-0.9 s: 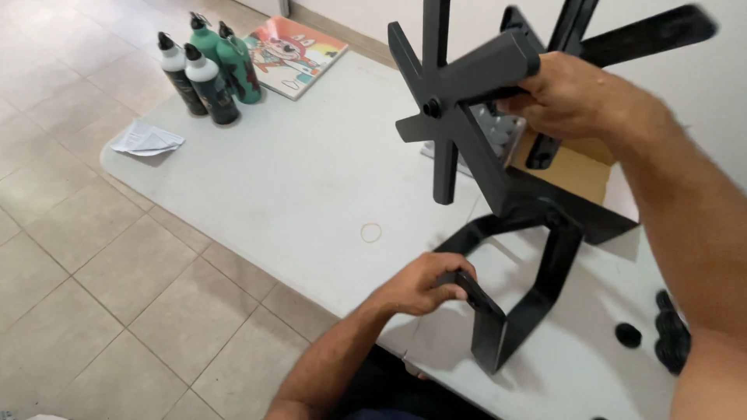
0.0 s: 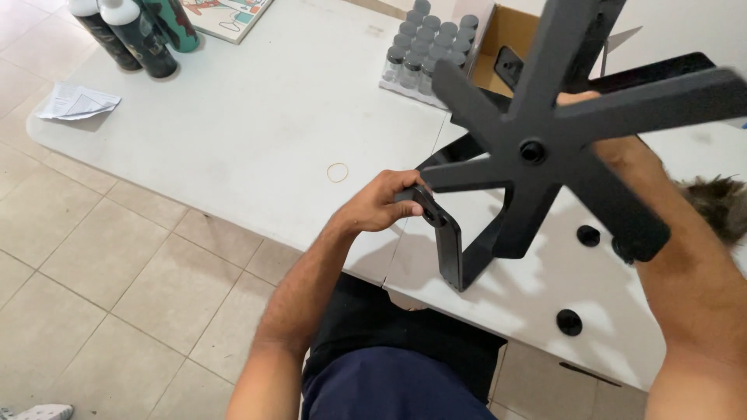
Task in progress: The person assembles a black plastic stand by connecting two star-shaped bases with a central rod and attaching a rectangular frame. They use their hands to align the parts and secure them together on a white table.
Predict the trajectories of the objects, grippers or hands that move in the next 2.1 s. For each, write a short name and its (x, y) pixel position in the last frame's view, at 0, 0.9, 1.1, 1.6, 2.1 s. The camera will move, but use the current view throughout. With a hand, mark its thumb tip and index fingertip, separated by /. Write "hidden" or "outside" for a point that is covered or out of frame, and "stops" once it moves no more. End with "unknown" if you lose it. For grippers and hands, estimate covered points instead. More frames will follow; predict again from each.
black star-shaped bases joined by a rod: (554, 123) (539, 144) (540, 150) (527, 161) (485, 170)
black plastic stand frame: (465, 228) (460, 223) (459, 220) (455, 217) (449, 222)
left hand: (428, 209)/(430, 199) (421, 216)/(408, 206) (427, 219)/(404, 204) (422, 205)/(410, 180) (414, 213)/(413, 200)
right hand: (529, 141)/(536, 149) (517, 141)/(534, 154) (513, 155)/(523, 158) (511, 151)/(535, 161) (473, 161)/(495, 165)

